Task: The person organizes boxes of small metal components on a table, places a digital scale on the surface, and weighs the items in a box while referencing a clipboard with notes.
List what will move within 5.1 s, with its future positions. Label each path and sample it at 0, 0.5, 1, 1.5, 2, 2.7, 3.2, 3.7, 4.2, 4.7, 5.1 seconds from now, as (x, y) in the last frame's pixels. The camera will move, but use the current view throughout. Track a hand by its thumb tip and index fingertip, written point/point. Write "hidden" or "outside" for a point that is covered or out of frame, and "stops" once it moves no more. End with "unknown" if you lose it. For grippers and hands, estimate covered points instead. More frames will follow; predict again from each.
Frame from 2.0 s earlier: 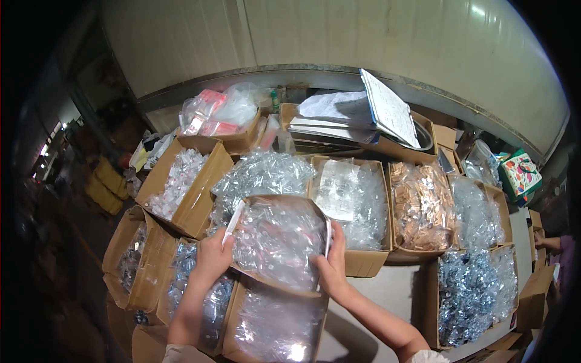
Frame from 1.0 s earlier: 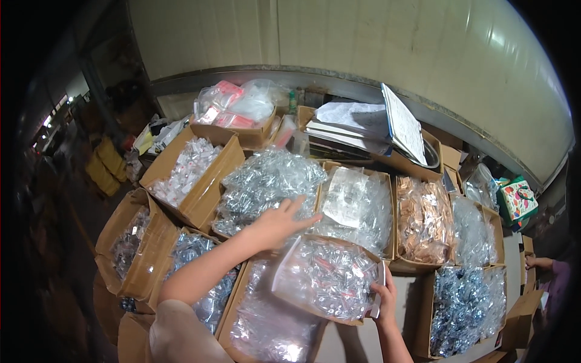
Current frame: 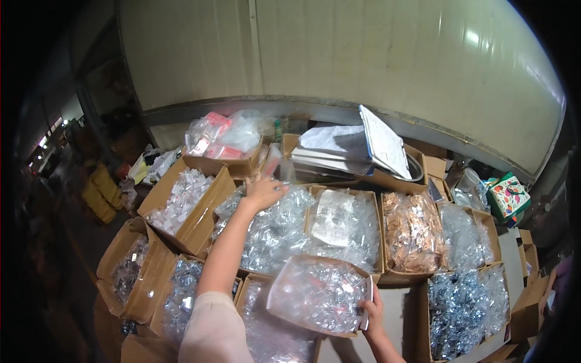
small white cardboard tray of bagged metal parts: (320, 295) (321, 294) (320, 294) (323, 293) (325, 294) (327, 295) (332, 296) (316, 289) (311, 277) (306, 264) (305, 263)
small clear bag of metal parts: hidden hidden (298, 236) (280, 176) hidden hidden hidden hidden hidden hidden hidden
small clear bag of metal parts: hidden hidden hidden hidden hidden hidden (286, 253) (255, 195) hidden hidden hidden
left hand: (287, 192)/(281, 186) (287, 245)/(278, 239) (295, 244)/(301, 240) (260, 168)/(261, 169) (280, 241)/(283, 238) (282, 267)/(285, 261) (294, 247)/(290, 247) (260, 202)/(257, 199) (266, 268)/(263, 264) (264, 248)/(258, 247) (247, 306)/(244, 294)
right hand: (364, 303)/(364, 279) (367, 297)/(369, 281) (364, 306)/(361, 289) (364, 306)/(362, 292) (369, 308)/(367, 292) (374, 313)/(374, 296) (375, 314)/(375, 297) (367, 291)/(366, 281) (362, 286)/(359, 278) (351, 271)/(345, 271) (385, 340)/(386, 331)

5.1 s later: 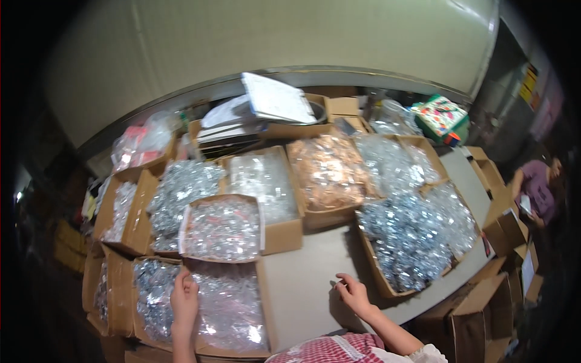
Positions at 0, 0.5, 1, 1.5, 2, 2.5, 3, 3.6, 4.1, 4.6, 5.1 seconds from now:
cardboard box of bluish metal parts: (404, 240) (404, 240) (404, 240) (404, 240) (404, 240) (404, 240) (399, 245) (409, 251) (411, 250) (413, 244) (419, 234)
cardboard box of bagged silver parts: (452, 218) (452, 218) (441, 217) (435, 229) (444, 230) (447, 219) (455, 215) stops
left hand: (194, 285)/(188, 274) (321, 301)/(319, 283) (333, 258)/(326, 243) (328, 259)/(326, 244) (321, 257)/(323, 247) (324, 254)/(324, 244) (345, 225)/(354, 221) (380, 233)/(373, 220) (370, 240)/(371, 232) (375, 245)/(374, 240) (383, 235)/(378, 223)
right hand: (340, 284)/(339, 276) (411, 281)/(411, 273) (470, 210)/(473, 204) (459, 211)/(458, 218) (468, 206)/(467, 214) (465, 198)/(465, 200) (406, 208)/(410, 209) (430, 227)/(433, 231) (440, 284)/(448, 273) (449, 266)/(453, 258) (455, 250)/(455, 240)

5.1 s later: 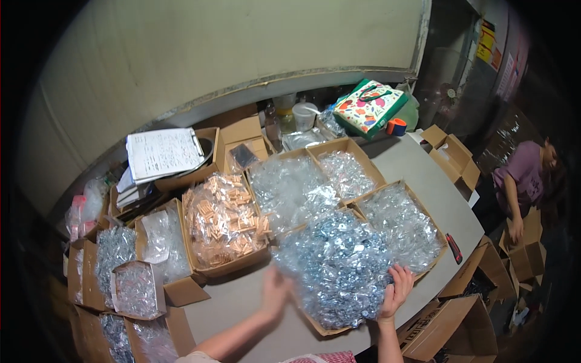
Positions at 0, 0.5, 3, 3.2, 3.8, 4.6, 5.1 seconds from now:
left hand: (288, 280)/(284, 264) (256, 235)/(271, 210) unknown
right hand: (390, 286)/(392, 271) (387, 285)/(388, 269) (283, 345)/(269, 337) (282, 341)/(271, 333) (286, 344)/(275, 339) (285, 344)/(273, 338) (269, 347)/(258, 342)

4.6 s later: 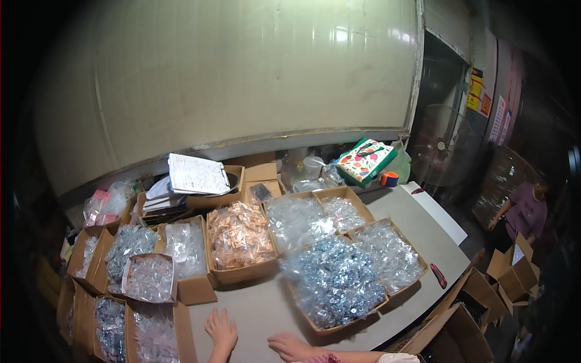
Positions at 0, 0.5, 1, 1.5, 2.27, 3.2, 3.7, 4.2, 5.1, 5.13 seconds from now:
blue digital scale: hidden hidden hidden hidden (363, 177) (384, 172) (278, 287) (253, 343) (258, 330) (258, 330)
left hand: (234, 324)/(224, 311) (240, 307)/(225, 295) (235, 306)/(226, 294) (231, 312)/(216, 305) (249, 319)/(222, 311) (262, 311)/(228, 302) (272, 319)/(263, 298) (245, 347)/(242, 342) outside/(221, 350) outside/(221, 350)
right hand: (281, 351)/(271, 343) (269, 339)/(260, 334) (357, 228)/(353, 227) (368, 188)/(367, 188) (370, 168)/(374, 170) (382, 162)/(385, 153) (289, 269)/(285, 255) (275, 349)/(276, 336) (274, 345)/(281, 323) (274, 344)/(282, 323)

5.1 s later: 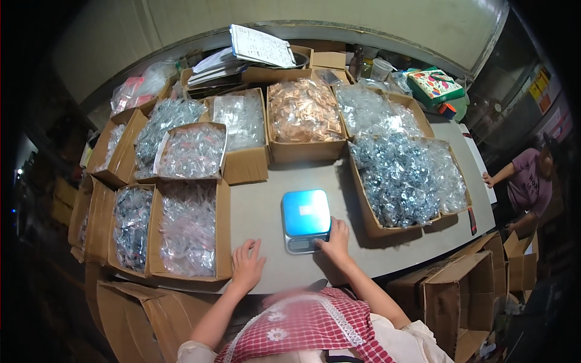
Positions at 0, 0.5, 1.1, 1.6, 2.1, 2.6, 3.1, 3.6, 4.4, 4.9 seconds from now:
right hand: (316, 240)/(330, 217) (337, 251)/(340, 230) (334, 233)/(333, 231) (331, 232)/(329, 228) stops

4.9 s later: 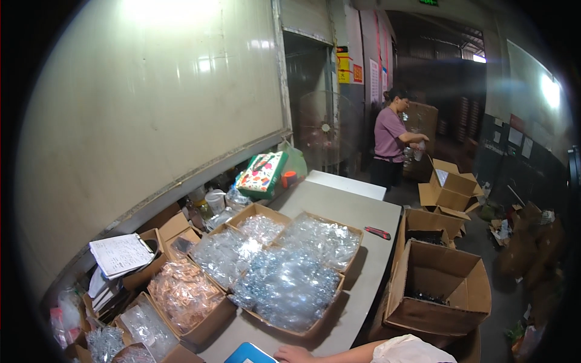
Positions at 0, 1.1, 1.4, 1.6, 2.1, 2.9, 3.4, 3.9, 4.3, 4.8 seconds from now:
blue digital scale: (251, 357) outside outside outside stops
right hand: (281, 360)/(276, 357) (285, 360)/(282, 352) outside/(280, 358) outside/(280, 355) outside (299, 349)/(285, 344) (299, 346)/(285, 341) (300, 350)/(285, 346) (299, 353)/(286, 350) (297, 359)/(288, 357)

